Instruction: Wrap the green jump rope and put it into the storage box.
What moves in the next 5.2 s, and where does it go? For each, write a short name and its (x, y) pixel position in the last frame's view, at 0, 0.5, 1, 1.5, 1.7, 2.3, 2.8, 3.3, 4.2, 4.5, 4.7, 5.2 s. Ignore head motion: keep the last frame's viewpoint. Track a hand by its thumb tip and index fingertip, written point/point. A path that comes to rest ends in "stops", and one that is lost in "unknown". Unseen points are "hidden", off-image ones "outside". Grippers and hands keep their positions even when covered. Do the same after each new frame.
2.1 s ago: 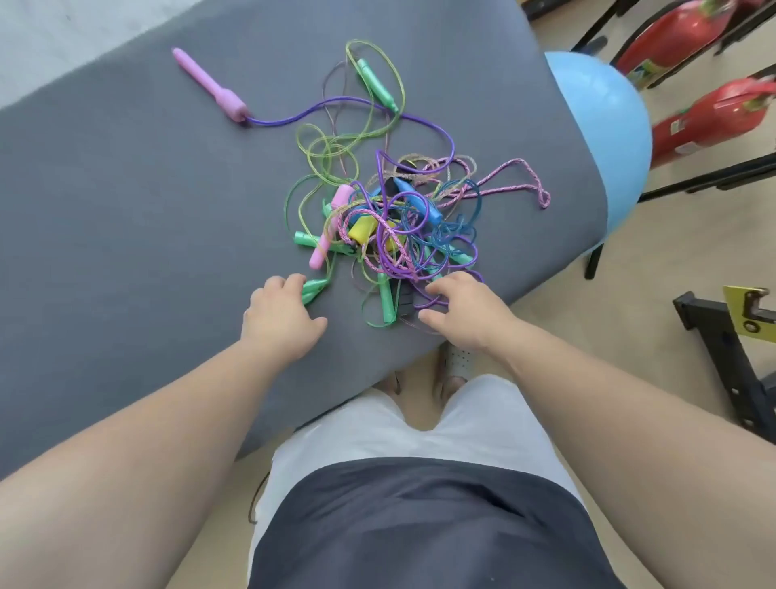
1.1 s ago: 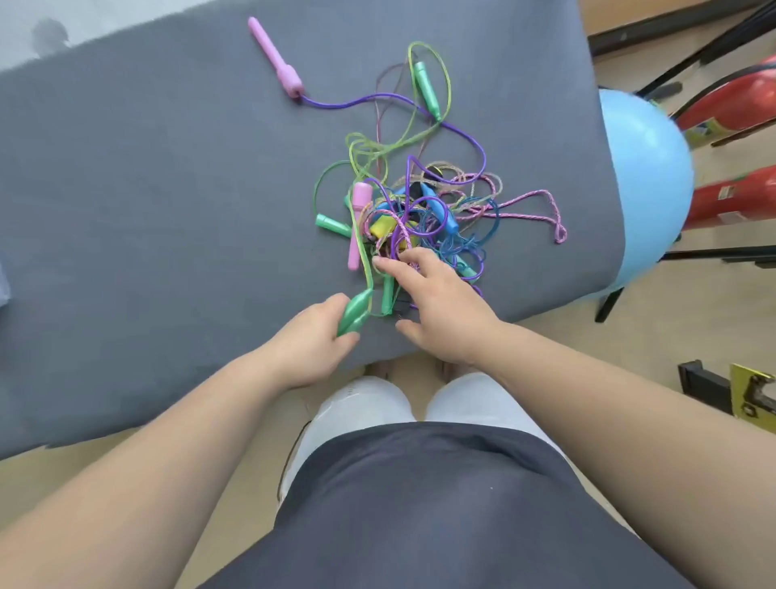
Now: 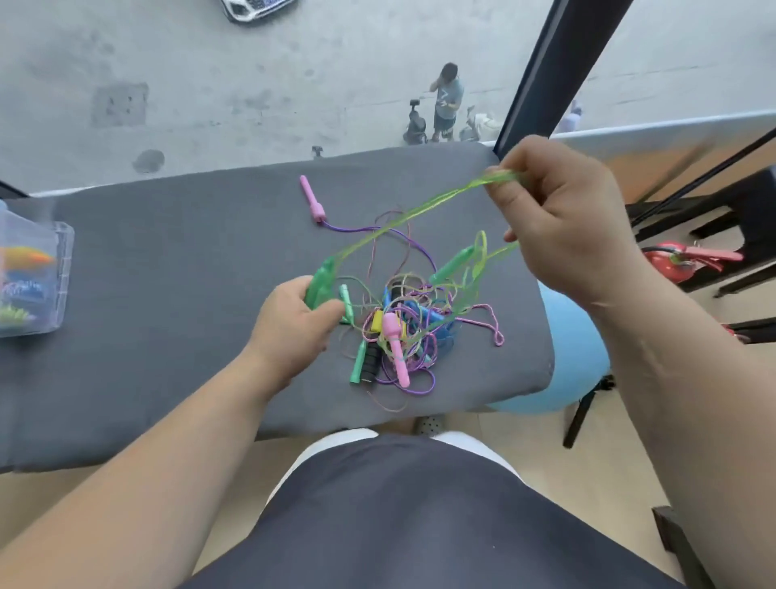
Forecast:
green jump rope with green cord: (394, 225) (265, 282) (221, 305) (207, 320) (205, 319) (175, 301) (189, 325) (184, 321) (241, 334) (240, 327) (245, 328) (271, 287)
green jump rope with yellow-green cord: (424, 209) (287, 284) (233, 312) (217, 313) (214, 312) (188, 303) (191, 330) (217, 321) (230, 334) (226, 326) (218, 339) (239, 344)
left hand: (335, 309)/(319, 312) (140, 295)/(130, 306) (74, 342)/(70, 348) (211, 346)/(199, 352) (208, 339)/(193, 352) (189, 319)/(177, 330) (181, 275)/(185, 305) (192, 286)/(185, 314) (244, 343)/(254, 323) (224, 331)/(235, 327) (240, 335)/(252, 336) (231, 344)/(224, 348)
right hand: (488, 174)/(505, 196) (450, 288)/(446, 312) (395, 269)/(406, 264) (254, 358)/(256, 270) (227, 320)/(237, 330) (223, 322)/(224, 357) (232, 351)/(239, 379) (284, 333)/(286, 354) (272, 323)/(264, 341) (287, 305)/(282, 321) (237, 326)/(253, 350) (295, 288)/(276, 305)

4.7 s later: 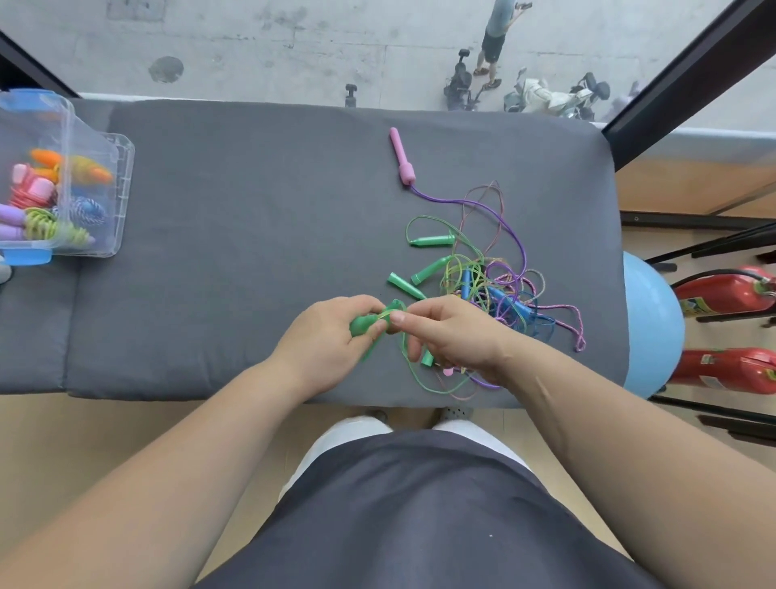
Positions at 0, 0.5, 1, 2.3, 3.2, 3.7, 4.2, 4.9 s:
green jump rope with green cord: (388, 313) (413, 270) (510, 182) (624, 245) (427, 287) (478, 202) (510, 306) (533, 315)
green jump rope with yellow-green cord: (366, 323) (368, 325) (365, 307) stops
left hand: (385, 321)/(388, 321) (353, 322)/(343, 324) (340, 322)/(316, 272) (394, 302)/(369, 316) outside/(318, 41) (454, 272)/(465, 285) (373, 341)/(351, 359) (364, 343)/(339, 332)
right hand: (389, 313)/(391, 338) (444, 277)/(418, 291) (522, 213)/(482, 224) (724, 153)/(702, 167) (444, 301)/(450, 333) (518, 163)/(501, 194) (677, 250)/(662, 248) (679, 285)/(671, 316)

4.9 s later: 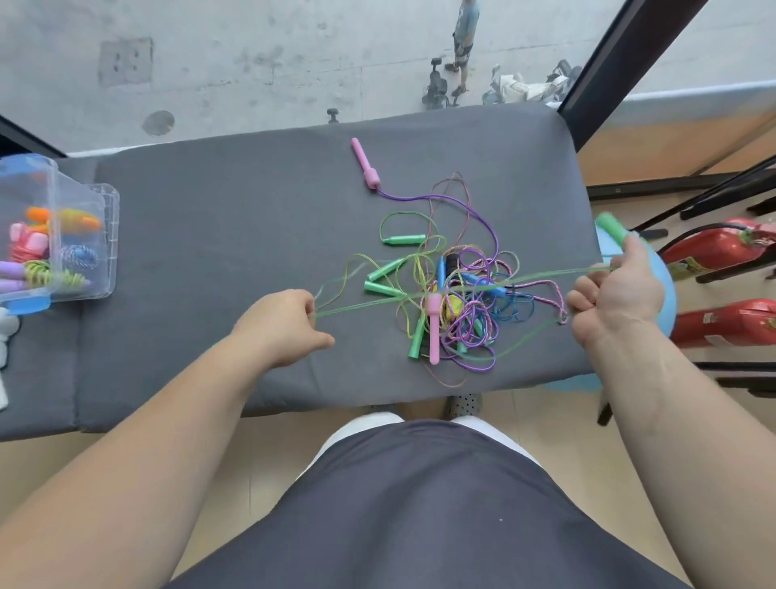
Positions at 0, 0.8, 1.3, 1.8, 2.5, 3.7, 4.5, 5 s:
green jump rope with green cord: (485, 284) (399, 278) (469, 226) (450, 308) (519, 250) (495, 224) (598, 255) (463, 272)
left hand: (333, 335)/(306, 327) (391, 72)/(371, 87) (343, 167)/(345, 175) (476, 288)/(468, 299) (432, 272)/(439, 281) (450, 244)/(484, 285) (352, 292)/(333, 325) (407, 223)/(405, 242)
right hand: (621, 234)/(616, 265) (405, 324)/(393, 316) (495, 264)/(483, 288) (451, 311)/(455, 332) (559, 234)/(566, 252) (494, 241)/(536, 236) (678, 160)/(693, 171) (490, 269)/(478, 304)

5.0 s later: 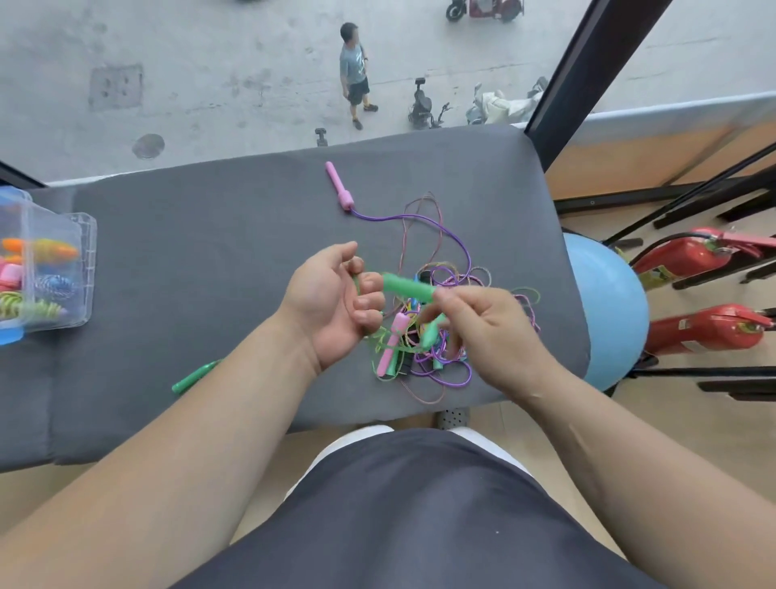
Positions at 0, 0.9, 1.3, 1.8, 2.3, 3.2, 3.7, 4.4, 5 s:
green jump rope with green cord: (412, 295) (407, 326) (421, 320) (397, 341) (403, 322) (350, 291) (363, 284) (349, 278) (375, 314)
left hand: (358, 250)/(355, 269) (423, 257)/(427, 284) (411, 341)/(410, 325) (396, 315)/(406, 314) (425, 330)/(429, 334) (385, 281)/(365, 289) (396, 260)/(389, 278) (380, 286)/(364, 267) (392, 287)/(354, 267)
right hand: (436, 292)/(428, 326) (425, 309)/(446, 310) (452, 270)/(458, 304) (432, 347)/(447, 373) (431, 290)/(444, 307) (420, 271)/(415, 276) (384, 314)/(392, 316) (356, 305)/(367, 292) (396, 335)/(409, 313)

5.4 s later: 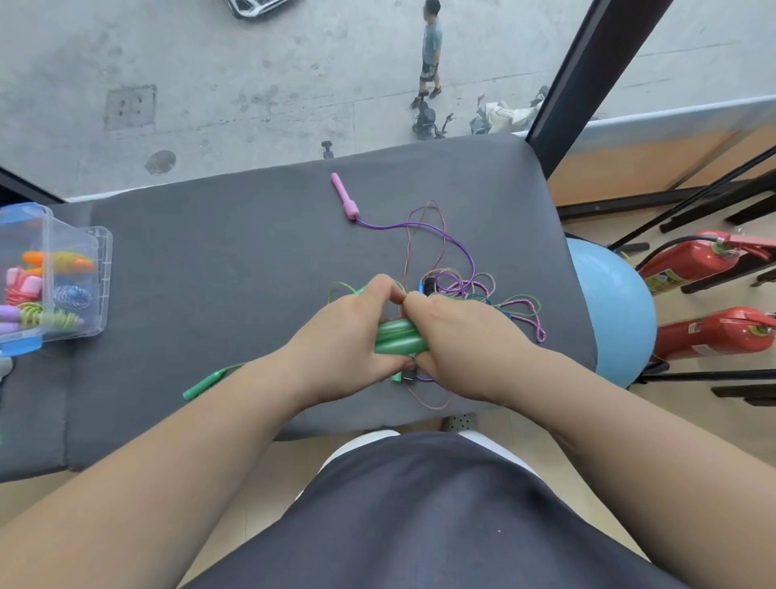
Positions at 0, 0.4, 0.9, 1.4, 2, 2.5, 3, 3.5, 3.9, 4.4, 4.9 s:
green jump rope with green cord: (398, 338) (406, 336) (394, 320) (402, 307) (409, 366) (402, 299) (416, 292) (403, 350) (390, 278) (416, 370) (402, 326)
left hand: (414, 359)/(403, 306) (425, 366)/(401, 328) (408, 345)/(379, 322) (411, 330)/(385, 302) (407, 394)/(398, 353) (415, 315)/(387, 298) (413, 313)/(393, 296) (407, 374)/(388, 345) (399, 295)/(370, 283) (413, 399)/(406, 364) (413, 346)/(392, 325)
right hand: (410, 346)/(414, 319) (424, 345)/(431, 323) (406, 342)/(417, 300) (429, 313)/(455, 321) (430, 332)/(433, 337) (432, 293)/(420, 287) (435, 316)/(438, 323) (420, 322)/(431, 331) (434, 289)/(434, 289) (437, 337)/(455, 344) (429, 308)/(438, 330)

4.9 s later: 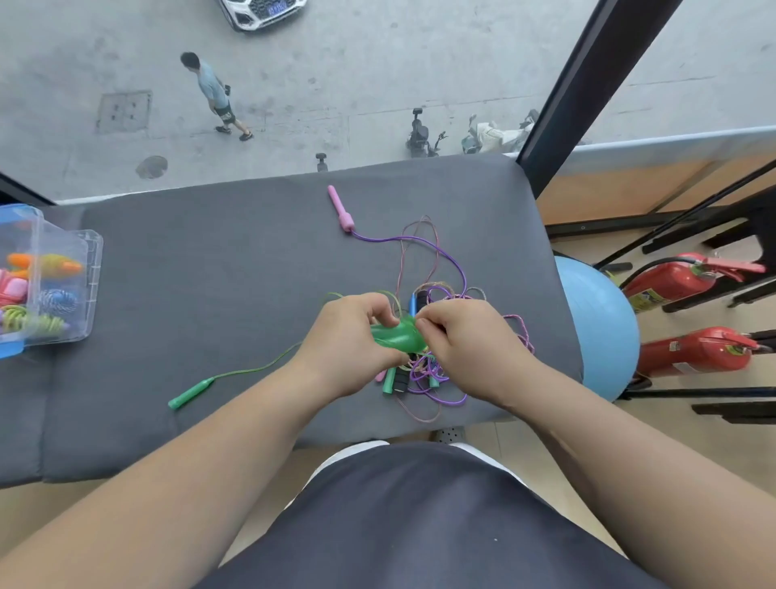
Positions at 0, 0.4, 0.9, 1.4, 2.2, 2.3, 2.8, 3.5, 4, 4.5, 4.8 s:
green jump rope with green cord: (399, 336) (406, 280) (452, 346) (411, 301) (440, 357) (425, 375) (402, 287) (397, 294) (318, 345) (279, 367) (275, 315)
left hand: (409, 356)/(389, 335) (414, 309)/(385, 285) (445, 365)/(429, 338) (423, 317)/(396, 303) (428, 373)/(422, 348) (418, 393)/(412, 366) (406, 298)/(380, 295) (377, 295)/(360, 305) (283, 353)/(284, 342) (280, 372)/(270, 363) (275, 323)/(260, 322)
right hand: (425, 318)/(434, 340) (433, 310)/(437, 316) (452, 319)/(452, 330) (428, 307)/(434, 313) (440, 339)/(447, 340) (439, 341)/(447, 343) (425, 298)/(426, 305) (403, 321)/(409, 332) (347, 336)/(350, 338) (291, 352)/(299, 359) (283, 323)/(287, 330)

